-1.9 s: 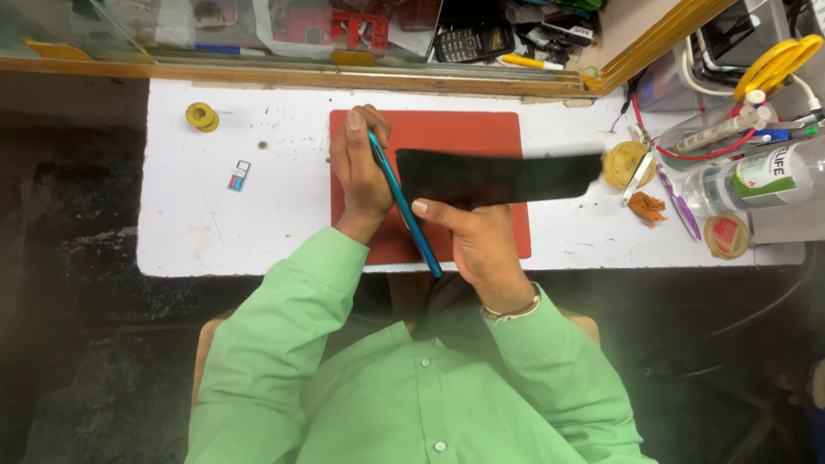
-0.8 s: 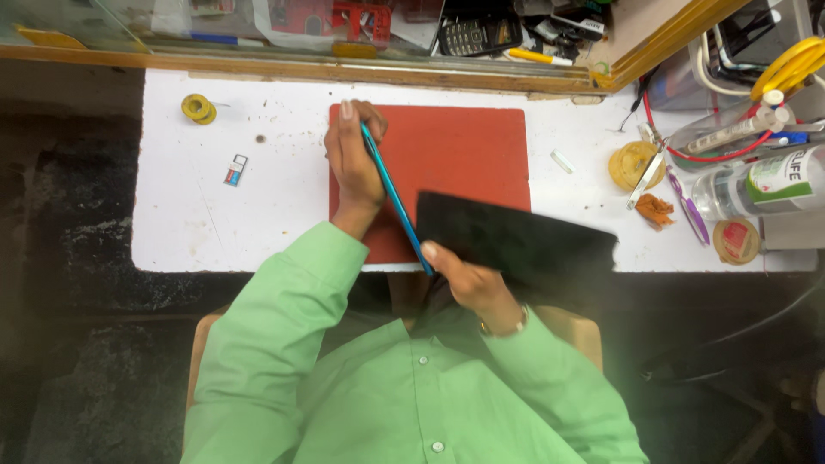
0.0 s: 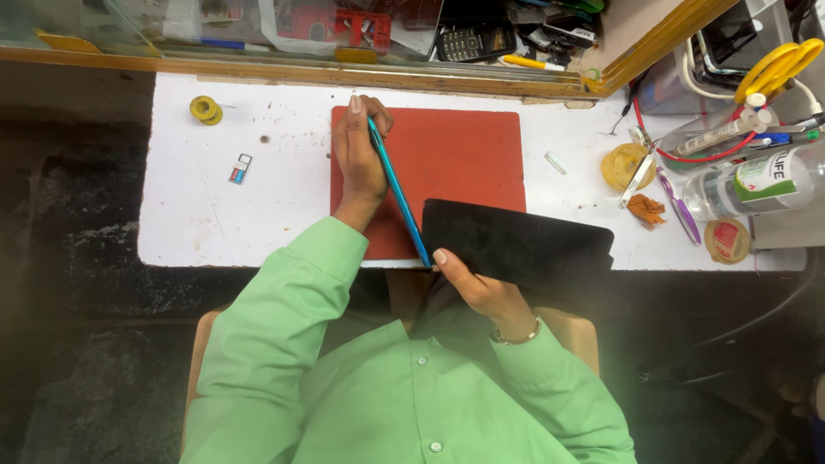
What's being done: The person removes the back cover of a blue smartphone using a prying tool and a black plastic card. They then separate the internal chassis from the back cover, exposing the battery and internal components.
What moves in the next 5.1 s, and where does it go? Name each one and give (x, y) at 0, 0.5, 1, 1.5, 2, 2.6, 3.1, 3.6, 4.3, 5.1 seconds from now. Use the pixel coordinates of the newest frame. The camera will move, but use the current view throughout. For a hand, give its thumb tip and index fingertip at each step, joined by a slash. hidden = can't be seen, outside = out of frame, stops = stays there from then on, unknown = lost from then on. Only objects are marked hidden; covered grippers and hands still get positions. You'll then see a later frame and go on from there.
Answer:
blue smartphone: (398, 192) (405, 197) (405, 193) (400, 192) (404, 183) (427, 178) (425, 173) (436, 171) (435, 164) (440, 163)
black plastic card: (517, 250) (472, 164) (495, 211) (507, 273) (522, 220) (551, 165) (562, 179) (579, 154) (588, 160) (571, 185)
left hand: (352, 101)/(377, 131) (355, 106)/(385, 130) (351, 104)/(377, 133) (352, 101)/(377, 130) (447, 184)/(431, 172) (442, 118)/(435, 159) (445, 110)/(432, 152) (451, 99)/(444, 141) (462, 179)/(458, 117) (464, 178)/(467, 125)
right hand: (442, 252)/(438, 245) (405, 167)/(400, 169) (423, 209)/(412, 206) (437, 248)/(437, 225) (447, 229)/(438, 227) (464, 178)/(457, 196) (461, 178)/(452, 187) (477, 161)/(467, 179) (472, 147)/(462, 151) (488, 157)/(474, 176)

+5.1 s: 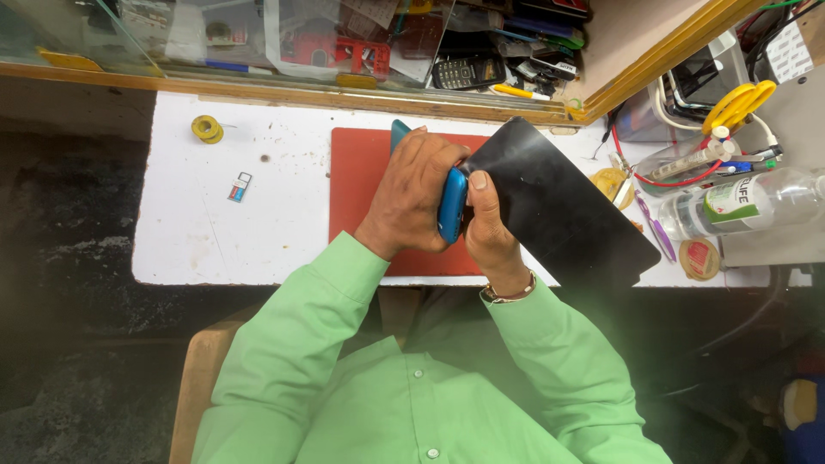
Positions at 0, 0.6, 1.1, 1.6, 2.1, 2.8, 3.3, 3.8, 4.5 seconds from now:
blue smartphone: (436, 184) (436, 184) (422, 167) (423, 169) (431, 163) (436, 160) stops
black plastic card: (558, 206) (549, 221) (530, 214) (544, 176) (543, 216) (568, 181) (544, 219) (539, 237) (507, 261)
left hand: (458, 199)/(463, 149) (459, 196)/(463, 150) (445, 186)/(440, 119) (443, 194)/(442, 120) (451, 191)/(445, 121) (458, 237)/(444, 82) (426, 159)/(450, 95) (432, 149)/(451, 89) (428, 142)/(449, 89)
right hand: (481, 179)/(467, 197) (478, 174)/(451, 179) (443, 175)/(441, 171) (444, 166)/(439, 158) (446, 178)/(441, 164) (463, 162)/(458, 183) (460, 173)/(480, 136) (456, 179)/(463, 186) (448, 178)/(451, 190)

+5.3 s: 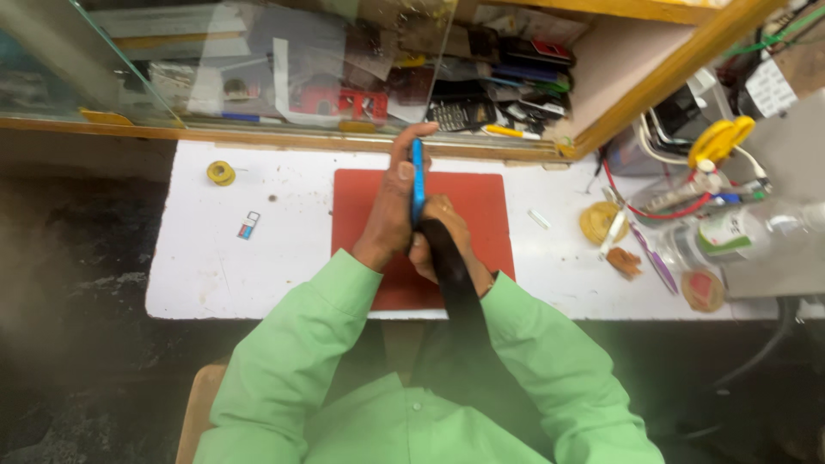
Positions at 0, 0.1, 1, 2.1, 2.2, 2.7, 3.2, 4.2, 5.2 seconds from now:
blue smartphone: (418, 184) (420, 183) (433, 197) (402, 182) (404, 180) (421, 168) (432, 170) (441, 207) (431, 215)
black plastic card: (458, 286) (459, 279) (551, 216) (752, 160) stops
left hand: (393, 163)/(423, 122) (395, 161)/(425, 123) (427, 168)/(446, 125) (388, 125)/(424, 105) (390, 119)/(429, 106) (394, 157)/(413, 127) (405, 178)/(413, 152) (407, 208)/(412, 195) (396, 219)/(390, 206)
right hand: (410, 225)/(410, 227) (410, 225)/(412, 230) (465, 202)/(456, 213) (737, 99)/(671, 153) (550, 190)/(543, 184) (387, 224)/(435, 149) (388, 214)/(451, 150) (389, 216)/(474, 169) (369, 230)/(470, 185)

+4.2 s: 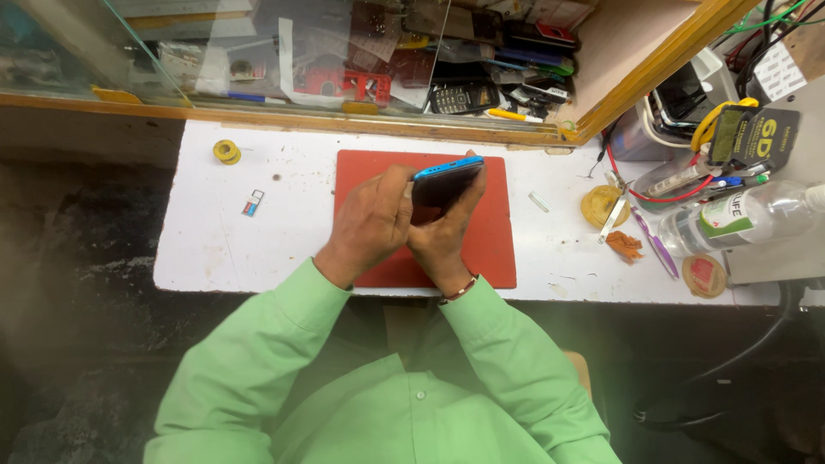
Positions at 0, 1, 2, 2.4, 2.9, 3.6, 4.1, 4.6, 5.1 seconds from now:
blue smartphone: (442, 189) (433, 196) (433, 184) (430, 216) (427, 166) (427, 173) (425, 180) (433, 185) (437, 177)
left hand: (408, 189)/(414, 176) (398, 200)/(392, 187) (422, 188)/(432, 177) (411, 204)/(431, 201) (422, 230)/(416, 182) (426, 239)/(418, 181) (420, 234)/(416, 183) (414, 203)/(422, 184) (418, 186)/(427, 166)
right hand: (392, 198)/(476, 152) (372, 212)/(472, 167) (408, 219)/(448, 158) (422, 227)/(414, 192) (433, 220)/(436, 178) (425, 220)/(426, 175) (424, 220)/(425, 174) (427, 226)/(448, 168) (410, 230)/(453, 164)

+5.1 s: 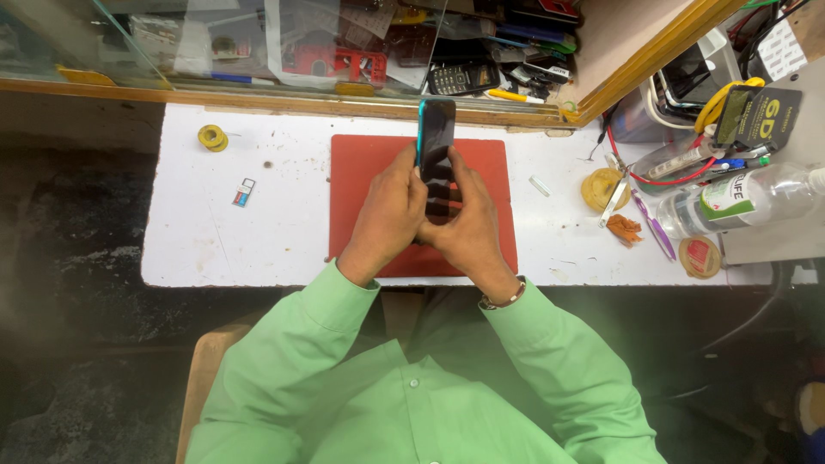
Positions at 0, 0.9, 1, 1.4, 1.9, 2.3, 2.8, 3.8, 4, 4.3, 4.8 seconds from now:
blue smartphone: (436, 161) (421, 166) (421, 166) (416, 164) (388, 184) (420, 168) (440, 165) (420, 158) stops
left hand: (416, 171)/(425, 151) (395, 136)/(401, 125) (394, 128)/(401, 127) (382, 124)/(386, 133) (400, 118)/(415, 130) (377, 110)/(395, 118) (381, 137)/(396, 129) (422, 128)/(383, 110) (411, 124)/(384, 108) (401, 129)/(377, 114) (410, 134)/(387, 106)
right hand: (408, 217)/(451, 147) (403, 226)/(445, 151) (403, 226)/(445, 151) (399, 226)/(440, 152) (382, 241)/(426, 152) (405, 225)/(445, 133) (440, 225)/(465, 132) (441, 194)/(439, 146) (437, 205)/(458, 170) (487, 176)/(488, 187) (461, 192)/(462, 177)

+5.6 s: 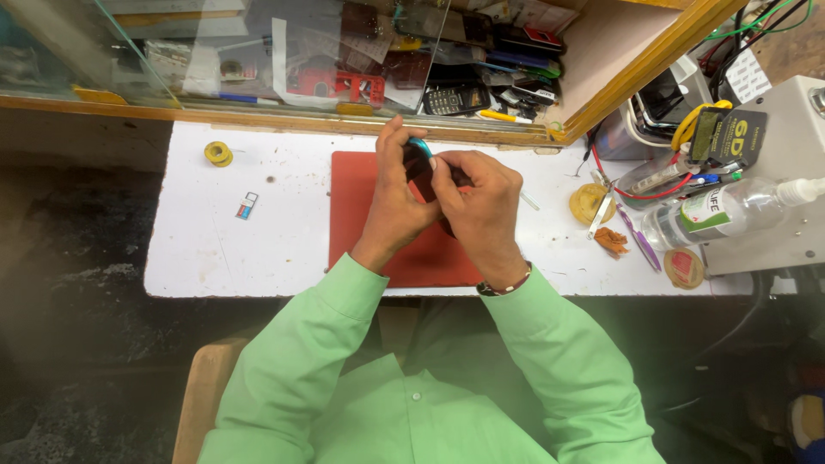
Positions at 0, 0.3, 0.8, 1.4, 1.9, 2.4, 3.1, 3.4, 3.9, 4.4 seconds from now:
blue smartphone: (431, 184) (430, 183) (430, 181) (432, 182) (448, 192) (455, 199) (455, 198) (449, 196) (427, 178) (435, 198)
left hand: (451, 186)/(418, 132) (452, 180)/(411, 126) (451, 173)/(414, 126) (456, 173)/(415, 130) (480, 203)/(433, 138) (482, 212)/(447, 144) (481, 212)/(442, 142) (463, 201)/(417, 135) (435, 203)/(385, 126) (440, 215)/(398, 130)
right hand: (437, 163)/(439, 156) (446, 171)/(443, 158) (444, 166)/(444, 157) (444, 160)/(446, 153) (457, 162)/(460, 157) (466, 162)/(467, 166) (453, 156)/(462, 158) (449, 155)/(448, 157) (437, 227)/(437, 177) (443, 245)/(439, 181)

